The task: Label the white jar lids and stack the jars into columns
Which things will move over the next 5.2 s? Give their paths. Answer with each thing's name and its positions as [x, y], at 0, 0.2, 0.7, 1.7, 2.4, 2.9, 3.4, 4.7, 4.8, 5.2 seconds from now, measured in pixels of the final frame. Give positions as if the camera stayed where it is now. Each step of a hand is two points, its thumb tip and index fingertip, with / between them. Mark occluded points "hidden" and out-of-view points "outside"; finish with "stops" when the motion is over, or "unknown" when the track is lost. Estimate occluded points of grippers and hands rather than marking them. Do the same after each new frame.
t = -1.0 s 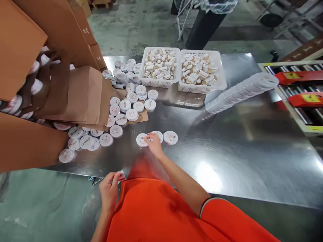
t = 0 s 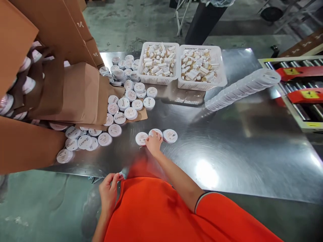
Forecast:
strip of sticker labels: [121, 176] [122, 176] [122, 176] [112, 178] [122, 170] [123, 170] [119, 173] stops
round white jar: [141, 138] [141, 138] [146, 136] [150, 136] stops
round white jar: [155, 135] [155, 135] [158, 131] [162, 130] stops
round white jar: [115, 130] [115, 130] [115, 130] [124, 137] [136, 139] stops
small sticker label: hidden hidden hidden hidden [122, 165] [122, 165] [141, 140] stops
left hand: [118, 173]/[121, 178] [118, 174]/[121, 178] [118, 174]/[120, 179] [108, 181]/[112, 185] [119, 167]/[121, 169] [122, 167]/[123, 173] [116, 170]/[119, 175] stops
right hand: [147, 139]/[147, 140] [145, 136]/[148, 135] [148, 142]/[148, 134] [128, 149]/[121, 141] [121, 169]/[119, 166] [123, 167]/[125, 168] [144, 139]/[143, 142] [139, 139]/[143, 137] [141, 138]/[143, 137] [140, 145]/[138, 137]

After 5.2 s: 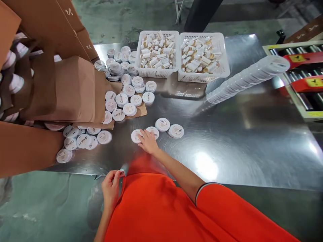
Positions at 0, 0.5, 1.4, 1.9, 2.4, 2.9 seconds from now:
round white jar: [176, 131] [176, 131] [176, 131] [176, 131] [176, 129] [184, 125]
round white jar: [137, 136] [137, 136] [150, 133] [159, 125] [166, 123] [166, 123]
small sticker label: [140, 138] [139, 139] hidden hidden [169, 124] [169, 124]
left hand: [119, 171]/[122, 175] [120, 170]/[122, 174] [123, 169]/[124, 173] [123, 170]/[123, 173] [124, 170]/[124, 173] [126, 170]/[127, 174]
right hand: [140, 142]/[138, 134] [138, 145]/[139, 130] [147, 139]/[149, 130] [153, 131]/[157, 122] [170, 129]/[177, 122] [182, 131]/[188, 127]

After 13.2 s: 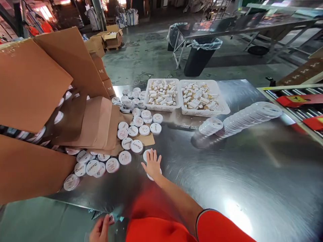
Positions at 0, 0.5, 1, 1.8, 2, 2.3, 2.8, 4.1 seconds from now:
round white jar: [153, 173] [153, 173] [153, 173] [153, 173] [151, 183] [148, 179] [149, 177] [149, 177]
round white jar: [149, 156] [165, 174] [169, 175] [163, 175] [165, 174] [165, 179] stops
round white jar: [137, 146] [137, 146] [137, 146] [137, 146] [137, 146] [137, 146] [137, 147] [181, 176]
left hand: [108, 215]/[111, 220] [107, 219]/[110, 224] [109, 220]/[112, 224] [112, 221]/[114, 226] [111, 221]/[113, 226] [111, 219]/[114, 224] [109, 214]/[112, 220] [114, 214]/[115, 218]
right hand: [142, 163]/[147, 152] [161, 177]/[164, 163] [162, 176]/[170, 166] [158, 181]/[161, 163] [150, 184]/[146, 168] [148, 187]/[146, 172] [138, 153]/[136, 143] [177, 182]/[183, 169]

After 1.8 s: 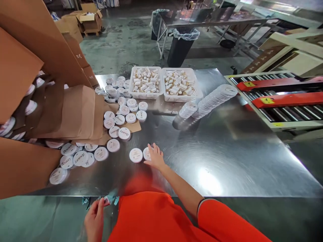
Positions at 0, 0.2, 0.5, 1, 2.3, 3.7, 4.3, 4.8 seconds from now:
round white jar: [124, 133] [124, 133] [124, 133] [125, 133] [164, 153] [168, 157] stops
round white jar: [113, 145] [113, 145] [113, 145] [113, 145] [113, 145] [123, 160] [120, 164] [124, 161]
right hand: [145, 161]/[148, 145] [139, 164]/[135, 151] [137, 167]/[134, 155] [126, 139]/[124, 130] [161, 159]/[167, 148] [124, 173]/[119, 162] [119, 169]/[117, 155] [122, 168]/[125, 151]

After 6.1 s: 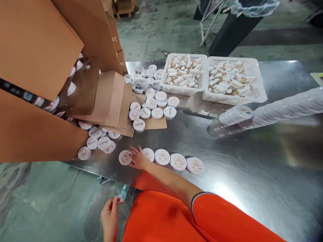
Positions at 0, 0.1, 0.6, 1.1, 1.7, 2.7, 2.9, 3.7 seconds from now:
strip of sticker labels: [122, 196] [121, 195] [121, 197] [131, 187] [139, 200] [138, 195] [136, 192] [138, 192]
round white jar: [125, 157] [126, 159] [134, 154] stops
small sticker label: hidden hidden hidden hidden [136, 197] [193, 164] [208, 171] [205, 169]
left hand: [117, 197]/[121, 201] [117, 194]/[121, 199] [118, 197]/[121, 202] [126, 187]/[128, 191] [139, 200]/[139, 200] [137, 197]/[134, 195] [136, 194]/[133, 193] [138, 195]/[135, 196]
right hand: [129, 166]/[127, 157] [127, 166]/[129, 152] [128, 160]/[135, 148] [133, 189]/[131, 177] [139, 198]/[139, 193] [192, 166]/[189, 167] [210, 170]/[211, 175] [205, 170]/[206, 173]

